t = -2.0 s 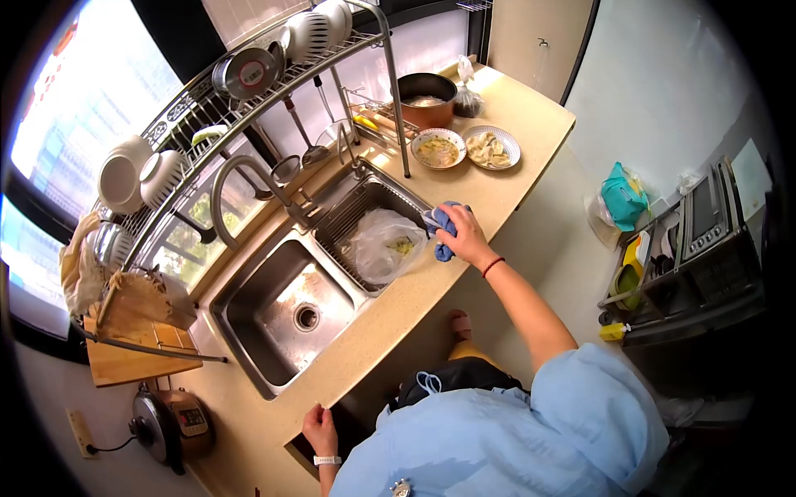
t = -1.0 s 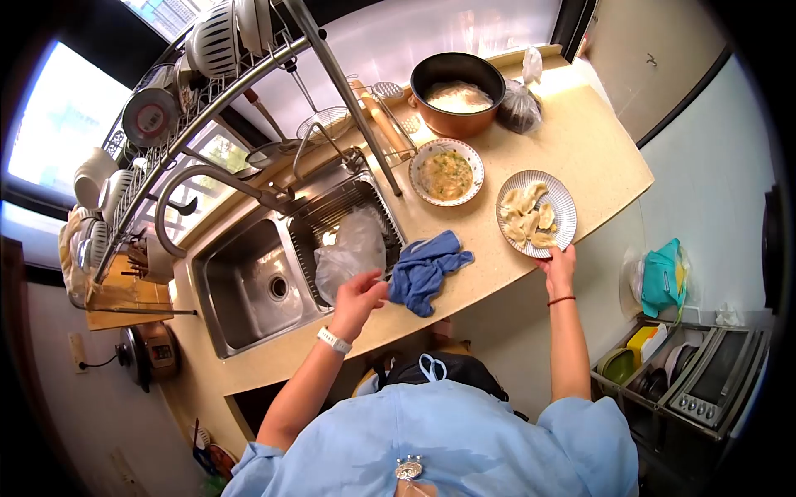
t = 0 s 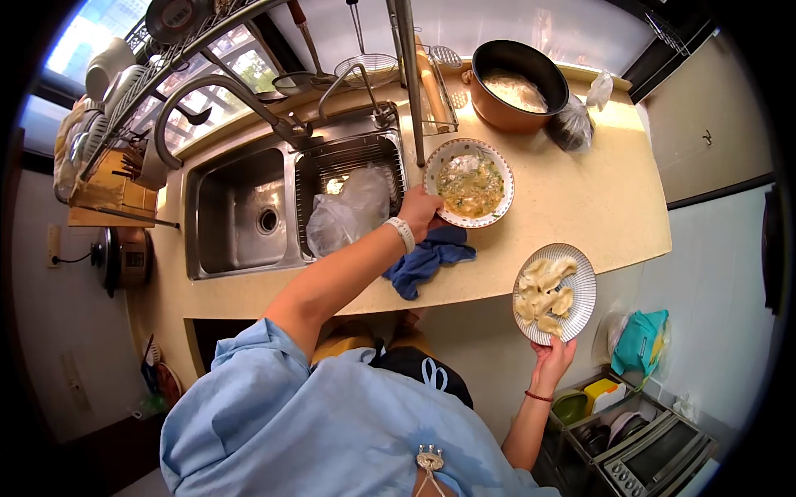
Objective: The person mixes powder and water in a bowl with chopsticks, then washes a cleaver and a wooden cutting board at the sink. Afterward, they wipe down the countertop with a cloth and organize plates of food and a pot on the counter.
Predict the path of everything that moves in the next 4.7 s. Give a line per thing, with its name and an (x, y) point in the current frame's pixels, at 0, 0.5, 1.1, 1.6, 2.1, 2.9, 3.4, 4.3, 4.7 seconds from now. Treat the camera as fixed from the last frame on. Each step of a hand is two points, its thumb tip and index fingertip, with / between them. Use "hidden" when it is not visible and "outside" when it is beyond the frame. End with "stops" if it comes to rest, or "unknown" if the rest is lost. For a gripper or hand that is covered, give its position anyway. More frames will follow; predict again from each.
striped plate of dumplings: (553, 293) (486, 272) (219, 300) (158, 303) (159, 282) stops
patterned bowl of egg soup: (469, 183) (305, 254) (156, 361) (146, 365) (156, 345) (162, 330) stops
copper-colored pot of noodles: (517, 87) (517, 87) (517, 87) (517, 87) (517, 87) (517, 87) (517, 87) (563, 77) (577, 116)
left hand: (442, 203)/(443, 190) (292, 287)/(294, 265) (169, 381)/(167, 367) (159, 385)/(158, 375) (167, 364)/(168, 356) (173, 349)/(174, 342) (167, 351)/(176, 350) (215, 347)/(220, 341) (221, 344)/(226, 337)
right hand: (555, 336)/(565, 323) (509, 318)/(517, 294) (245, 317)/(246, 302) (170, 306)/(172, 295) (168, 281)/(170, 272) (162, 304)/(171, 299) (281, 322)/(289, 310) (561, 110)/(564, 101) (571, 179)/(568, 174)

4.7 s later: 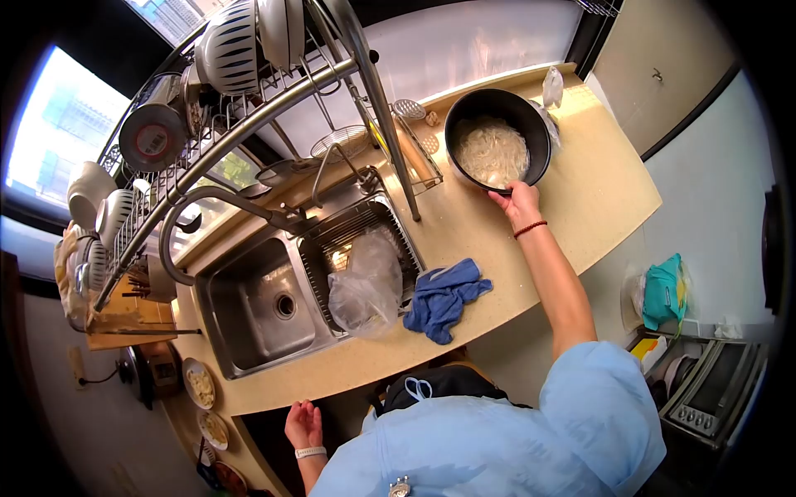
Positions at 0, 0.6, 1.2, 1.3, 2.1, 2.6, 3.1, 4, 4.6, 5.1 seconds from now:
copper-colored pot of noodles: (498, 140) (536, 248) (542, 321) (541, 330) (508, 266) (508, 210) (496, 195) stops
left hand: (296, 406)/(296, 400) (299, 376)/(300, 370) (304, 358)/(305, 351) (306, 357)/(307, 350) (348, 363)/(342, 349) (352, 391)/(342, 379) (358, 385)/(349, 374) (356, 306)/(354, 310) (400, 316)/(397, 295) (373, 334)/(359, 318)
right hand: (508, 184)/(504, 181) (551, 297)/(546, 287) (549, 370)/(548, 359) (548, 378)/(547, 367) (539, 310)/(537, 301) (537, 244)/(534, 242) (524, 216)/(521, 220) (505, 279)/(503, 275) (524, 258)/(521, 258) (544, 224)/(534, 233)

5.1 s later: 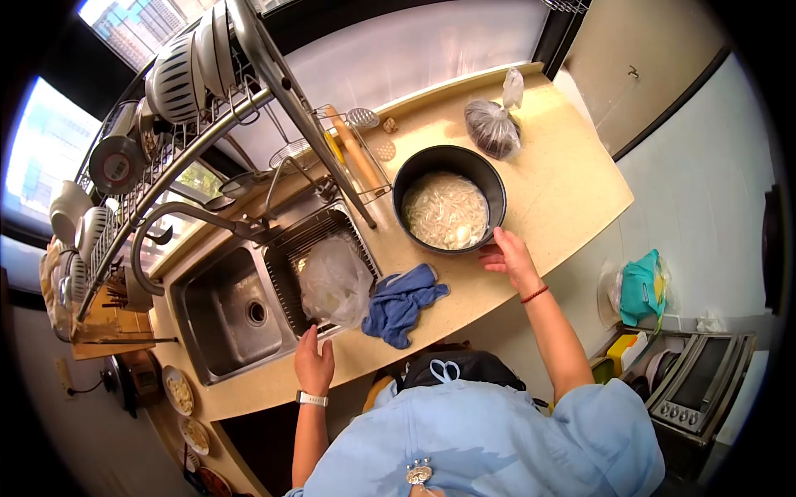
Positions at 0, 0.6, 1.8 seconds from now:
knotted plastic bag of dark food: (493, 128) (493, 128) (568, 175)
left hand: (329, 341)/(314, 325) (370, 327)/(361, 315) (440, 286)/(425, 278)
right hand: (497, 228)/(488, 238) (522, 161)/(520, 164) (573, 139)/(570, 149)

